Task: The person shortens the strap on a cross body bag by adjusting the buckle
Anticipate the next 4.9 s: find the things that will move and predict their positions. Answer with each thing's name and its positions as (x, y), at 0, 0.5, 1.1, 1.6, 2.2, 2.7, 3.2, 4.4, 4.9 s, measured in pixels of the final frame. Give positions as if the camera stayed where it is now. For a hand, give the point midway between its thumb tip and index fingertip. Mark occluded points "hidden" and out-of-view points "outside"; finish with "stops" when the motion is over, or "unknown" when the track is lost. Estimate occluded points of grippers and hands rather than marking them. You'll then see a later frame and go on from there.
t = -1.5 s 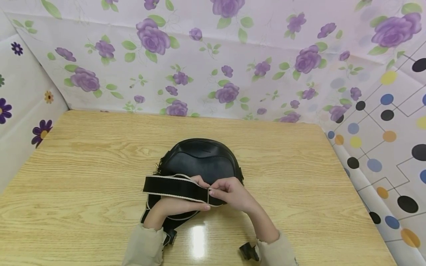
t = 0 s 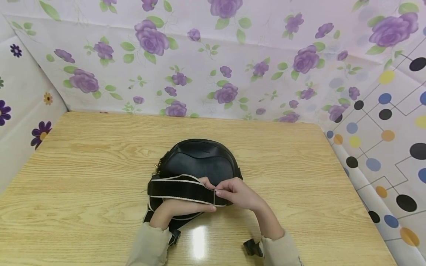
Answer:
left hand: (214, 198) (212, 196) (212, 196) (214, 198) (212, 198) (212, 198) (213, 199) (211, 195) (215, 189)
right hand: (213, 193) (216, 194) (217, 190) (213, 191) (218, 193) (220, 188) (216, 190) (210, 191) (205, 195)

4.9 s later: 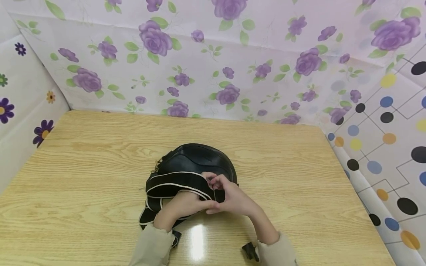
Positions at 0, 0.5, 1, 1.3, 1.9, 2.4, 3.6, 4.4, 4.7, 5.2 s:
left hand: (217, 189) (217, 190) (209, 196) (201, 199) (193, 196) (175, 200) (177, 186) (181, 195) (187, 195) (186, 198)
right hand: (207, 196) (209, 195) (216, 193) (220, 191) (224, 188) (225, 187) (228, 186) stops

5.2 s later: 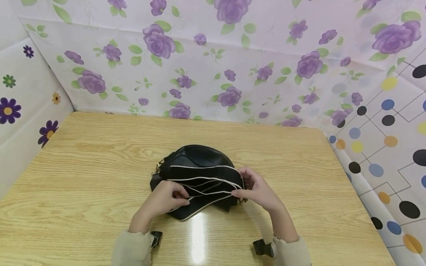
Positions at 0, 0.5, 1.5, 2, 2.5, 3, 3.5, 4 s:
left hand: (187, 198) (190, 203) (178, 202) (187, 200) (186, 199) stops
right hand: (230, 184) (231, 182) (235, 192) (233, 195) stops

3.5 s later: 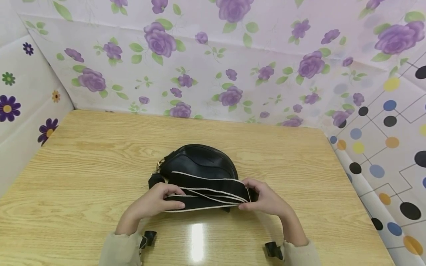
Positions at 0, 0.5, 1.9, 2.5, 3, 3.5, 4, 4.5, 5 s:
left hand: (184, 200) (183, 201) (178, 196) (188, 196) (181, 195) (173, 193) (174, 198) (193, 191) (186, 197)
right hand: (236, 197) (236, 198) (241, 192) (241, 189) (241, 193) stops

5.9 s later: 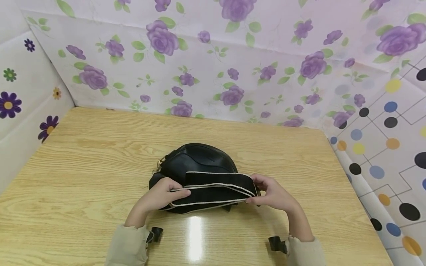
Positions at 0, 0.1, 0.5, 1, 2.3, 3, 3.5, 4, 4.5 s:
left hand: (178, 194) (178, 194) (178, 194) (175, 193) (187, 190) (197, 189) (198, 193) (193, 193) (189, 192)

